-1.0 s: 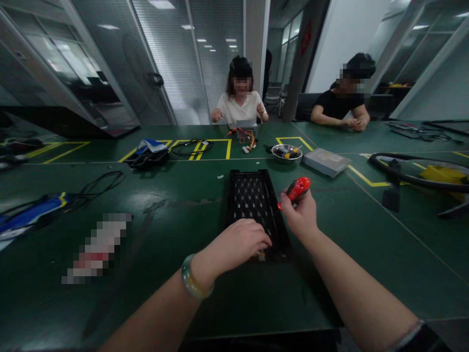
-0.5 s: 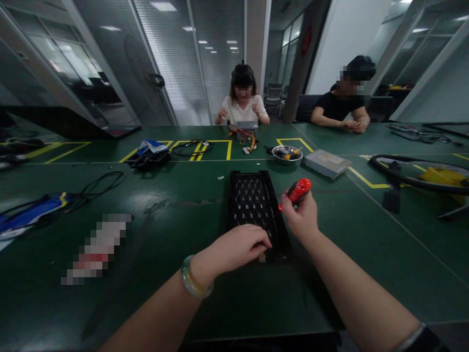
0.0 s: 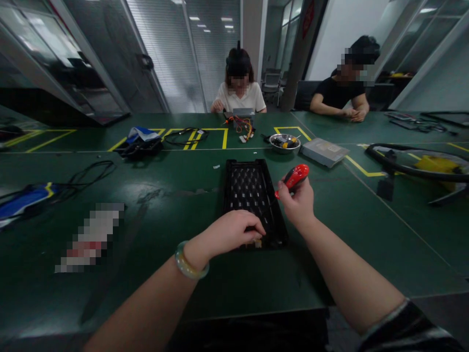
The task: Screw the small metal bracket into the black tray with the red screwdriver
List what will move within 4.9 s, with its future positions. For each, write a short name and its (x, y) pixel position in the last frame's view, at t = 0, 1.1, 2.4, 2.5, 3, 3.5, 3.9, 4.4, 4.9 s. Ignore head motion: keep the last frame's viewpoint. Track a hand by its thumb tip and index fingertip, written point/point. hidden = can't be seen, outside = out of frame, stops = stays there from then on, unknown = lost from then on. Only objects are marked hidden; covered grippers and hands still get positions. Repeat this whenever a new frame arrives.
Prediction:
red and black screwdriver: (291, 182) (291, 181) (299, 197) (296, 197) (285, 197) (284, 194) stops
left hand: (260, 236)/(265, 237) (263, 241)/(268, 241) (263, 240)/(265, 237) (262, 240)/(265, 238) (263, 240)/(264, 236) (261, 229)/(262, 228) (264, 241)/(265, 235) stops
right hand: (279, 185)/(285, 183) (279, 185)/(285, 184) (290, 198)/(291, 197) (285, 198)/(287, 199) (267, 210)/(278, 197) (268, 208)/(279, 195) (275, 201)/(276, 193) (269, 201)/(278, 193) (277, 200)/(275, 192)

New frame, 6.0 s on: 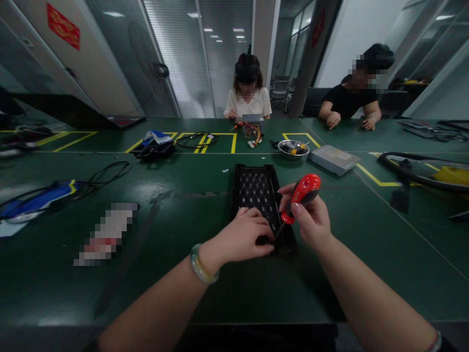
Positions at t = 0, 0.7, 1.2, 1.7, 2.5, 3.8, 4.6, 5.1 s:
red and black screwdriver: (298, 198) (291, 200) (293, 203) (292, 200) (299, 193) (267, 210) (263, 210) (263, 210)
left hand: (276, 250)/(273, 244) (275, 247)/(271, 238) (250, 206)/(251, 206) (244, 202)/(246, 201) (244, 202)/(246, 201) (244, 202)/(247, 202) (242, 197)/(244, 199) (235, 196)/(233, 187)
right hand: (290, 207)/(283, 196) (279, 217)/(283, 183) (278, 228)/(287, 202) (294, 203)/(279, 191) (288, 201)/(297, 192) (276, 208)/(261, 208) (276, 206)/(260, 204) (280, 198)/(283, 184)

